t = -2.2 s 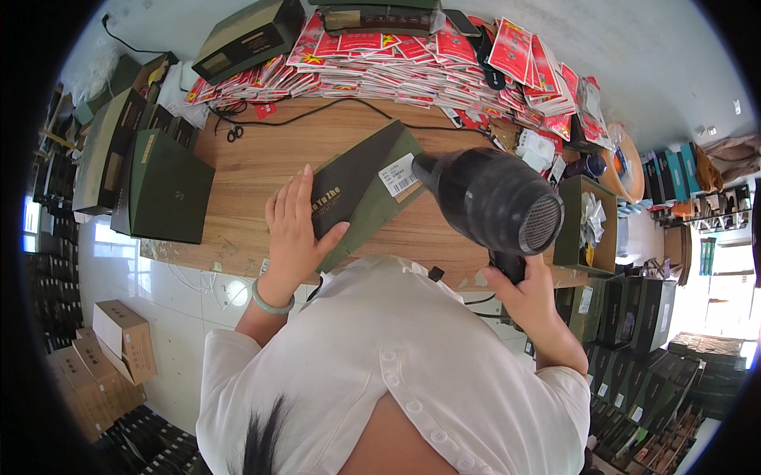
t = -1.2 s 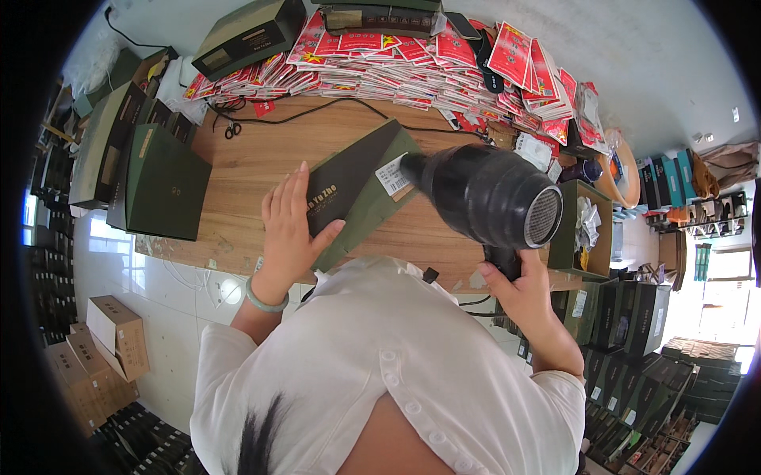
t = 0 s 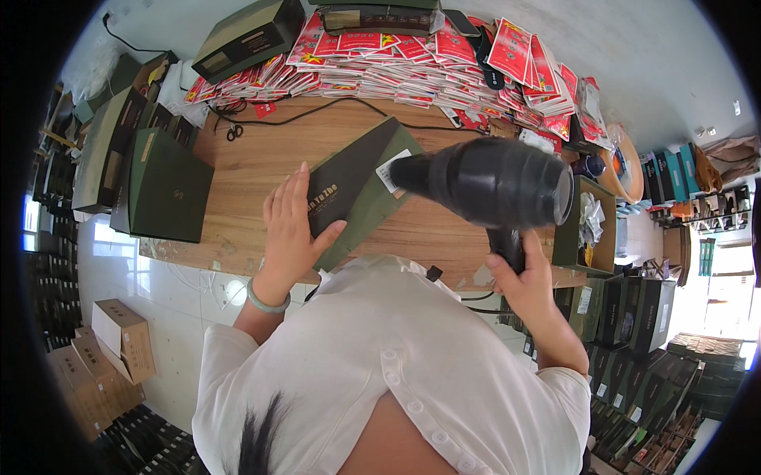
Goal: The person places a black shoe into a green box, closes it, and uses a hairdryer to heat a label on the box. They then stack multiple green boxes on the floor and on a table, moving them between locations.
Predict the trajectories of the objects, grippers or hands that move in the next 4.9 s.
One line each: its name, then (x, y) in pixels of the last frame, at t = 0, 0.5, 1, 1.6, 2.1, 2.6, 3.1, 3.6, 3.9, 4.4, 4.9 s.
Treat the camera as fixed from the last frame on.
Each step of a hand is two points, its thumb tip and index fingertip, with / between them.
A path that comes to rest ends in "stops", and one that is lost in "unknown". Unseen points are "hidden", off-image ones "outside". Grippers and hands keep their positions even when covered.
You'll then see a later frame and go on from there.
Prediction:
black hair dryer: (490, 184) (502, 197) (486, 155) (454, 171) (494, 175) (510, 168) (485, 161) (493, 161) stops
green and black shoe box: hidden (360, 186) (357, 188) (342, 204) (354, 189) (360, 192) (363, 199) (377, 209) (379, 212) stops
white barcode label: (390, 172) (390, 172) (390, 172) (390, 172) (390, 172) (390, 172) (390, 172) (415, 197) (421, 202) stops
right hand: (490, 255)/(505, 219) (493, 264)/(509, 230) (485, 235)/(503, 206) (465, 251)/(480, 222) (492, 239)/(507, 220) (502, 184)/(499, 192) (478, 180)/(493, 181) (440, 185)/(446, 172) (435, 183)/(438, 172) (439, 189)/(437, 179) (443, 192)/(444, 179)

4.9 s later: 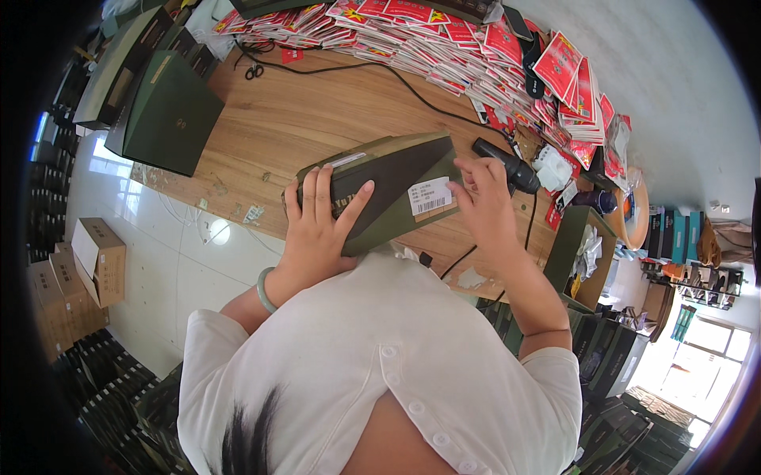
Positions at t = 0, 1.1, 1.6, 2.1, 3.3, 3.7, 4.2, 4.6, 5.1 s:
green and black shoe box: (380, 191) (381, 186) (400, 126) (427, 102) stops
white barcode label: (430, 196) (427, 199) (485, 155) (435, 147) (360, 158) (345, 185) (344, 196) stops
green shoe box with landscape lid: (169, 114) (169, 114) (169, 114) (158, 115) (250, 161) (269, 186) stops
left hand: (355, 253)/(372, 183) (359, 217)/(347, 164) (374, 106)/(370, 75) (159, 102)/(129, 82) (217, 216)/(217, 138) (265, 238)/(274, 168) (283, 237)/(292, 188) (283, 237)/(294, 198) (288, 237)/(293, 183)
right hand: (456, 186)/(460, 173) (460, 203)/(459, 195) (475, 163)/(493, 153) (402, 157)/(428, 142) (322, 163)/(344, 141) (320, 184)/(330, 164) (319, 190)/(328, 169) (320, 188)/(329, 170) (315, 180)/(324, 165)

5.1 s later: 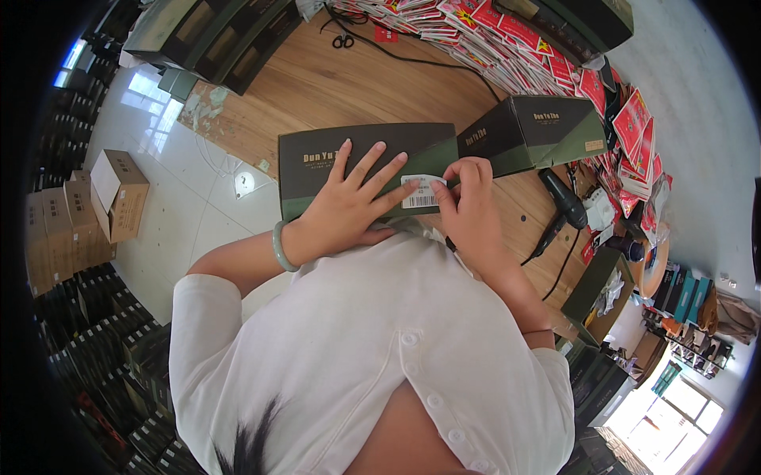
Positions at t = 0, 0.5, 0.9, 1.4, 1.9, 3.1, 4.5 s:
green shoe box with landscape lid: (366, 172) (367, 171) (368, 171) (367, 170) (368, 174) (368, 210) (233, 393)
left hand: (388, 232)/(413, 184) (388, 230)/(416, 185) (381, 214)/(390, 201) (375, 199)/(382, 180) (355, 182)/(362, 158) (266, 217)/(284, 195) (257, 428)/(257, 405)
right hand: (437, 188)/(451, 177) (447, 187)/(465, 161) (385, 238)/(407, 176) (433, 187)/(475, 131) unknown

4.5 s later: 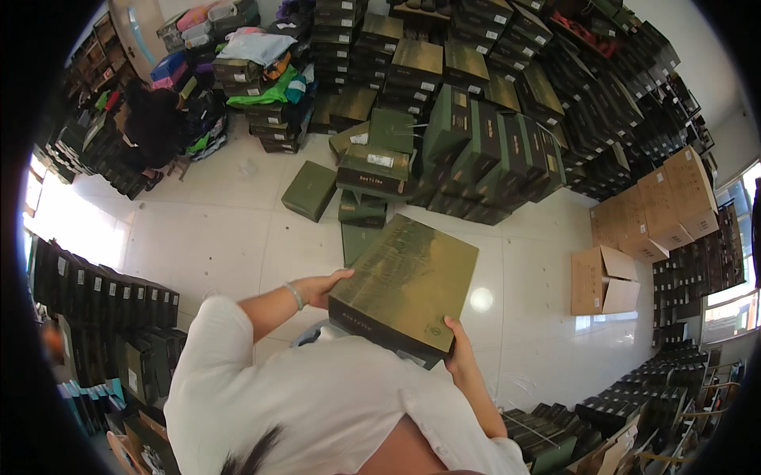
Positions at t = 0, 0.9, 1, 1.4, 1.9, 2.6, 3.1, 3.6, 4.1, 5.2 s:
green and black shoe box: outside outside outside outside outside outside outside outside outside (382, 453)
green shoe box with landscape lid: (404, 285) (431, 86) (436, 76) (440, 34) (424, 40) hidden hidden hidden hidden hidden
left hand: (355, 271)/(367, 290) (389, 132)/(376, 127) (397, 117)/(379, 112) (393, 64)/(383, 76) (356, 239)/(357, 252) (389, 317)/(390, 320) (382, 409)/(385, 412) outside outside (370, 453)/(375, 415)
right hand: (450, 320)/(439, 315) (455, 153)/(434, 154) (452, 135)/(434, 137) (445, 68)/(435, 74) (425, 60)/(421, 66) (349, 233)/(353, 233) (323, 264)/(324, 258) (271, 343)/(268, 340) (252, 373)/(252, 369) (305, 472)/(306, 470)

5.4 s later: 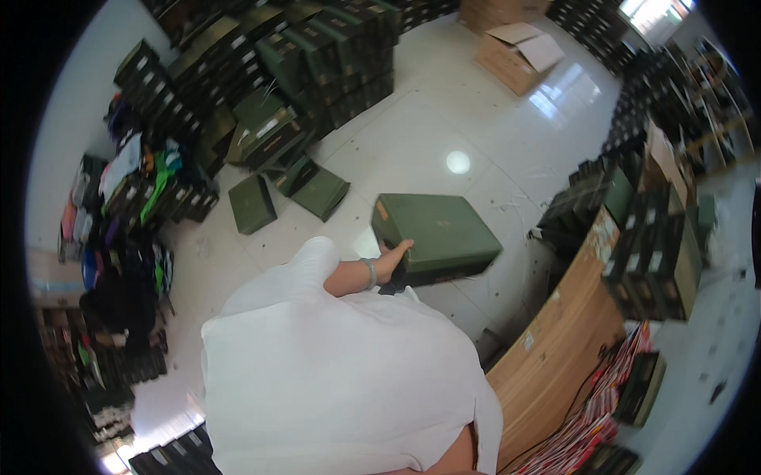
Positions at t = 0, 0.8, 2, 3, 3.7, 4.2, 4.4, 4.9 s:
green and black shoe box: (435, 236) (240, 115) (243, 98) stops
left hand: (414, 242)/(386, 241) (315, 136)/(315, 142) (345, 227)/(343, 225) (340, 187)/(339, 192) (264, 71)/(257, 82) (266, 69)/(257, 83) (269, 73)/(258, 86) (267, 66)/(255, 79)
right hand: (476, 358)/(474, 356) (475, 295)/(475, 294) (470, 300)/(471, 301) (496, 151)/(496, 154) (418, 22)/(423, 26) (394, 17)/(405, 24) (393, 19)/(404, 25) (385, 13)/(392, 17)

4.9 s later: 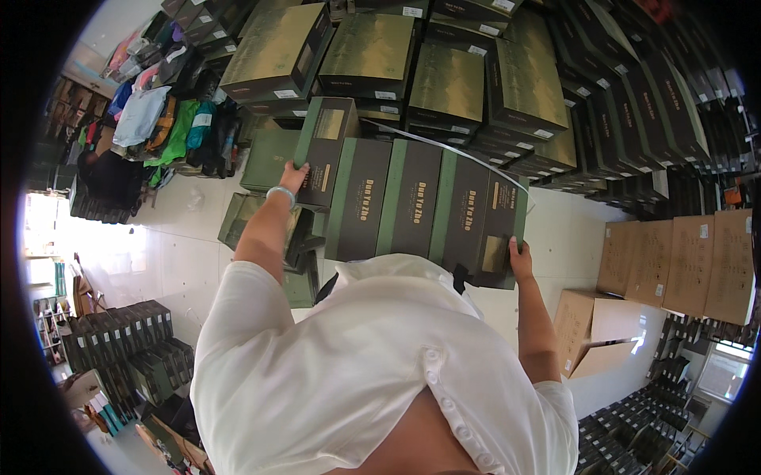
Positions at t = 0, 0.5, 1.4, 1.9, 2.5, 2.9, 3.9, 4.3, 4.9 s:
strapped bundle of green and black shoe boxes: (410, 198) (407, 204) (403, 212) (406, 207) (397, 227) (398, 243) (408, 248) stops
left hand: (310, 163)/(293, 158) (316, 188)/(289, 177) (303, 205)/(276, 196) (376, 238)/(359, 217) (406, 376)/(399, 371) (495, 397)/(489, 397) (540, 389)/(536, 389) (545, 386)/(540, 388) (544, 406)/(542, 404)
right hand: (512, 239)/(519, 241) (510, 239)/(520, 239) (504, 239)/(511, 240) (504, 256)/(501, 254) (492, 251)/(491, 244) (482, 236)/(481, 236) (481, 235)/(477, 230) (477, 253)/(474, 245) (464, 293)/(460, 282)

